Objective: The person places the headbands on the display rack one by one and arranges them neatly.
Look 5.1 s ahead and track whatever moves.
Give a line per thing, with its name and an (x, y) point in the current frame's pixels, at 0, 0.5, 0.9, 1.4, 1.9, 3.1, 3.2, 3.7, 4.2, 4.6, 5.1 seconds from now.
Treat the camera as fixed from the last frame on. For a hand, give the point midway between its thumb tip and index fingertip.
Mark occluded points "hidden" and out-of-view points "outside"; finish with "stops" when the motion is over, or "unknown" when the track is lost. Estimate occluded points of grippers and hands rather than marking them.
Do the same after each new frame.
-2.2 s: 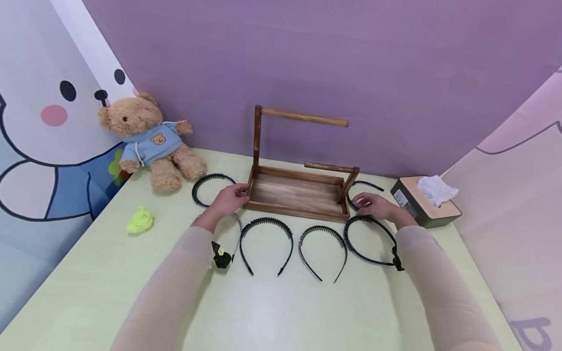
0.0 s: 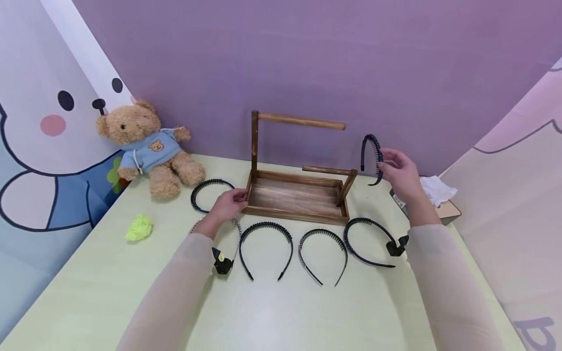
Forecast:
navy blue toothed headband: (372, 158) (350, 139) (323, 136) (283, 134) (262, 133) (259, 128) stops
dark blue toothed headband: (368, 242) (368, 242) (368, 242) (368, 242) (368, 242) (368, 242) (368, 242) (368, 242) (368, 242) (368, 242) (360, 225)
right hand: (377, 156) (352, 139) (325, 133) (281, 129) (260, 126) (276, 132) (284, 136) (336, 181) (350, 227) (346, 235) (344, 239)

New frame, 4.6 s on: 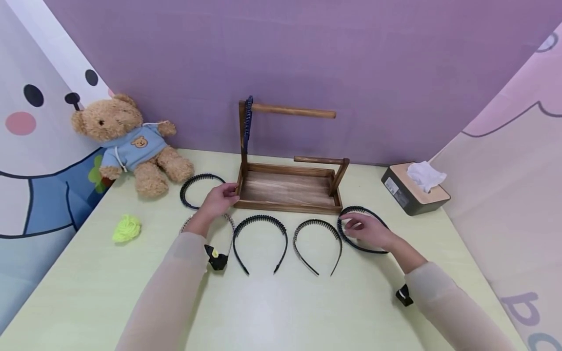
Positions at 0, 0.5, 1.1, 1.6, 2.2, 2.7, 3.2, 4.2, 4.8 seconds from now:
dark blue toothed headband: (361, 229) (364, 230) (368, 227) (370, 222) (378, 206) (375, 172) (368, 145) (309, 125) (274, 126)
right hand: (341, 227) (339, 230) (343, 233) (352, 221) (368, 200) (376, 170) (367, 143) (305, 120) (271, 119)

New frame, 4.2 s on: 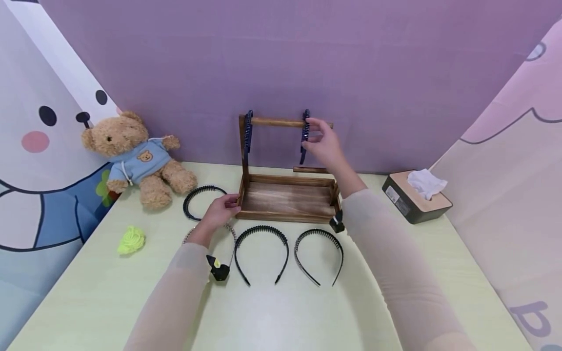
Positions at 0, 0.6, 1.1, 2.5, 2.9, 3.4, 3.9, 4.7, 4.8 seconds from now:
dark blue toothed headband: (305, 136) (272, 137) (261, 136) stops
right hand: (303, 130) (269, 130) (258, 129) (282, 141) (299, 174) (304, 215) (298, 237) (295, 241) (294, 242)

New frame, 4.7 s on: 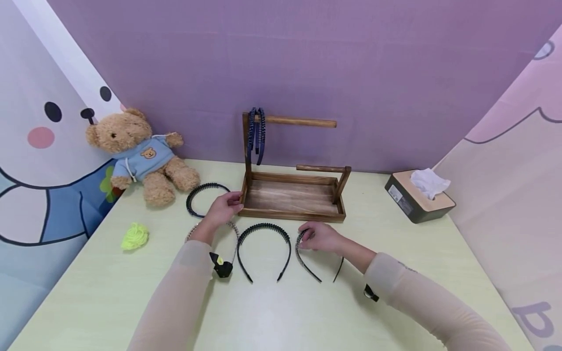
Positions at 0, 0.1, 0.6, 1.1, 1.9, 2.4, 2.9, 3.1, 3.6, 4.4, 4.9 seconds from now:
pink and black toothed headband: (320, 251) (319, 250) (325, 246) (335, 242) (356, 223) (364, 203) (372, 166) (370, 149) (337, 134) (288, 137) (274, 138)
right hand: (297, 240) (296, 240) (298, 240) (312, 235) (349, 213) (363, 197) (374, 160) (370, 145) (338, 129) (287, 130) (272, 133)

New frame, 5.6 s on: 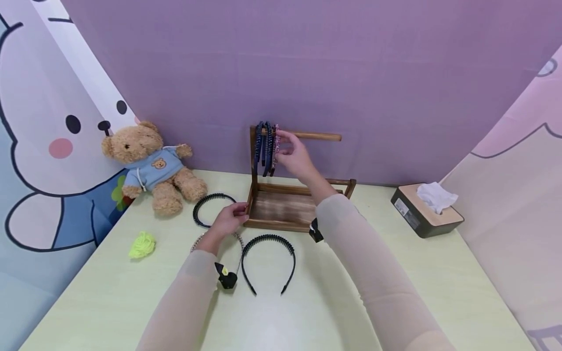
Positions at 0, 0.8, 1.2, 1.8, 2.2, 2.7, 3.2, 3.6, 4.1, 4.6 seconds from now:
right hand: (274, 143) (295, 151) (335, 169) (352, 207) (345, 216) stops

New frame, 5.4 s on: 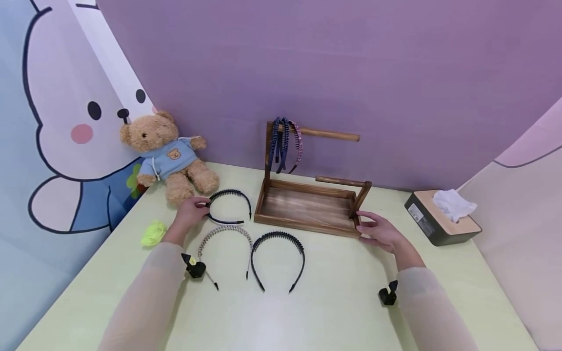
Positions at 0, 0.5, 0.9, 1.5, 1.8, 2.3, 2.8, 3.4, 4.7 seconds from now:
black and navy toothed headband: (228, 207) (228, 204) (230, 204) (235, 189) (247, 187) (269, 194) (297, 191) (317, 192) (355, 188)
left hand: (207, 206) (207, 204) (209, 197) (221, 187) (236, 189) (262, 197) (294, 200) (317, 193) (357, 195)

